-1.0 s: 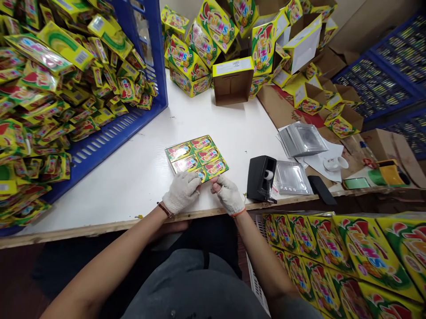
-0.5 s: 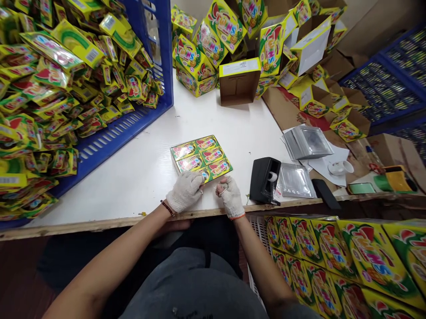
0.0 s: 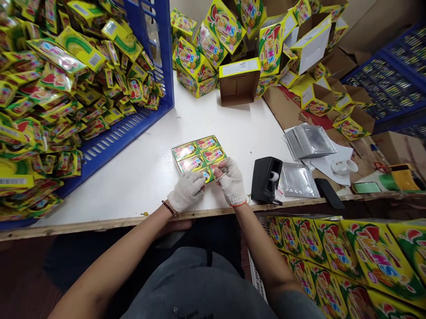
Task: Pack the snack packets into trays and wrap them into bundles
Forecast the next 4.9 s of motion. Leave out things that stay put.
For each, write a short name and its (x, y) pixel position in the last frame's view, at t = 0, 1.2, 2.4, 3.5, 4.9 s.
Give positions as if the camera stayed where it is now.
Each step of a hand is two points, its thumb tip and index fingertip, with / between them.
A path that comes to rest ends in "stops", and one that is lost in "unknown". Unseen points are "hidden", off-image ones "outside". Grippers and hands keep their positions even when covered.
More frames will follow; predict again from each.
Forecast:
right hand: (214, 168)/(221, 168) (212, 179)/(217, 178) (217, 178)/(219, 170) (214, 180)/(218, 177) (216, 182)/(215, 184)

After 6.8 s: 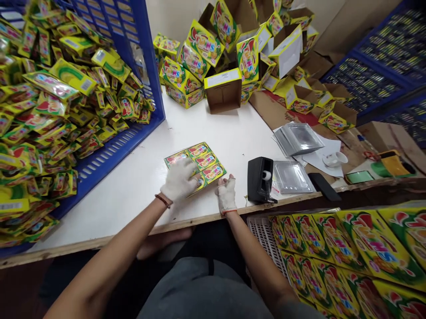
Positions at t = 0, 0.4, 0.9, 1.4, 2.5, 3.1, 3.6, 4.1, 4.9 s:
left hand: (196, 174)/(196, 168) (182, 185)/(184, 175) (195, 195)/(203, 193) (204, 187)/(208, 187) (200, 189)/(203, 191) (200, 193)/(204, 190) (208, 184)/(209, 183) (227, 184)/(225, 180) (191, 187)/(193, 186)
right hand: (217, 179)/(225, 174) (210, 154)/(213, 144) (222, 204)/(219, 193) unknown

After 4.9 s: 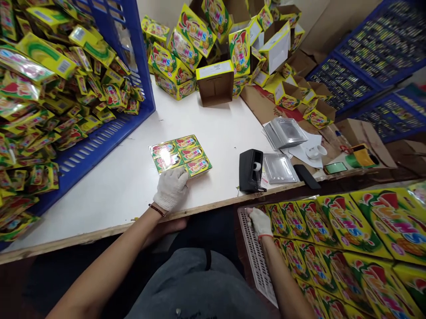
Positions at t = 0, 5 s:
open cardboard tray: (215, 83) (178, 150)
left hand: (185, 178)/(186, 178) (154, 203)/(149, 189)

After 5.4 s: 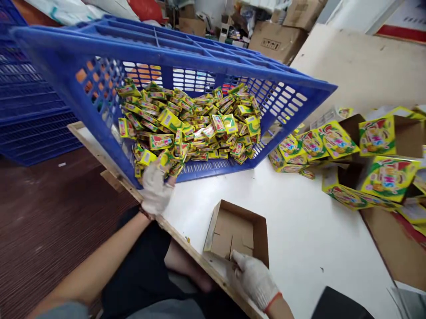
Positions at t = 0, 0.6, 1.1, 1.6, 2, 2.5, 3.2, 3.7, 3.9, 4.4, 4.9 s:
open cardboard tray: (238, 237) (235, 249) (241, 250) stops
yellow snack packet: hidden (198, 197) (207, 219) (231, 236) (217, 253) (223, 254) stops
yellow snack packet: hidden hidden (170, 189) (170, 189) (171, 184) (222, 231) (224, 238) (227, 237) stops
yellow snack packet: hidden hidden hidden hidden hidden hidden (181, 196) (224, 217) (239, 226) (229, 221) (228, 226)
left hand: (176, 181)/(171, 172) (195, 205)/(197, 187) (205, 219)/(207, 207) (211, 228)/(213, 213) (171, 201)/(174, 199) (216, 225)/(220, 215) (181, 208)/(178, 192) (219, 231)/(222, 206) (225, 233)/(224, 208) (230, 249)/(237, 237) (225, 258)/(229, 252)
right hand: (240, 269)/(232, 266) (224, 284)/(220, 279) (232, 288)/(232, 289) (237, 246)/(230, 236) (221, 249)/(220, 249) (232, 235)/(228, 222) (230, 237)/(229, 240) (235, 219)/(231, 219) (248, 228)/(244, 224) (238, 228)/(236, 219) (231, 236)/(226, 226)

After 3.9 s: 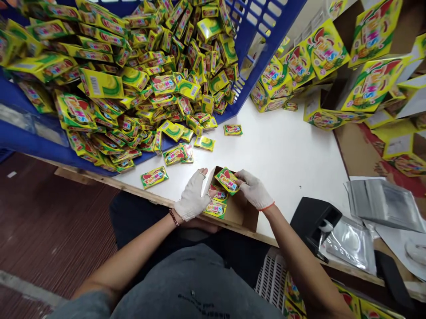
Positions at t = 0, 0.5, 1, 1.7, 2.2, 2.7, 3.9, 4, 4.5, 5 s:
yellow snack packet: (228, 181) (218, 178) (217, 183) (223, 181) stops
yellow snack packet: (154, 177) (154, 177) (154, 177) (241, 209) (232, 216) (236, 216) stops
yellow snack packet: (174, 155) (174, 155) (174, 155) (174, 155) (174, 155) (224, 175) (235, 200) (240, 202) (240, 202) hidden
yellow snack packet: (188, 153) (188, 153) (188, 153) (188, 153) (188, 153) (188, 153) (198, 168) (207, 174) (242, 181) (238, 188)
left hand: (215, 192)/(209, 170) (223, 204)/(227, 191) (220, 213)/(223, 206) (227, 210)/(235, 196) (203, 189)/(204, 181) (215, 185)/(216, 162) (203, 177)/(193, 154) (211, 185)/(204, 156) (240, 184)/(237, 175) (234, 214)/(233, 203)
right hand: (236, 181)/(231, 178) (227, 183)/(223, 175) (222, 191)/(216, 184) (244, 201)/(239, 201) (233, 214)/(231, 209) (229, 188)/(230, 182) (234, 198)/(233, 193) (232, 193)/(230, 189) (247, 183)/(244, 173) (243, 184)/(240, 181)

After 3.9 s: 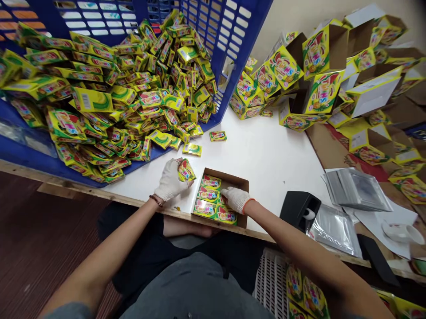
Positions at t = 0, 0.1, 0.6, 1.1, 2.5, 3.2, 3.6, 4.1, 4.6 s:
yellow snack packet: (186, 172) (194, 176) (228, 179) (227, 189) hidden hidden hidden hidden hidden
yellow snack packet: hidden hidden hidden hidden (207, 181) (205, 207) stops
yellow snack packet: hidden hidden hidden hidden (159, 177) (187, 172) (212, 188) (205, 192) hidden
yellow snack packet: hidden hidden hidden hidden (177, 151) (177, 151) (177, 151) (184, 153) (209, 180)
left hand: (192, 180)/(182, 159) (200, 186)/(191, 159) (226, 182)/(223, 175) (225, 214)/(224, 204) (202, 179)/(200, 174) (182, 175)/(186, 173) (185, 169)/(183, 164) (184, 157)/(186, 158) (221, 210)/(212, 206)
right hand: (225, 199)/(223, 195) (222, 193)/(220, 190) (233, 180)/(229, 172) (231, 184)/(228, 183) (217, 183)/(210, 178) (209, 196)/(205, 192) (214, 188)/(208, 181) (206, 185)/(204, 184) (218, 180)/(213, 173)

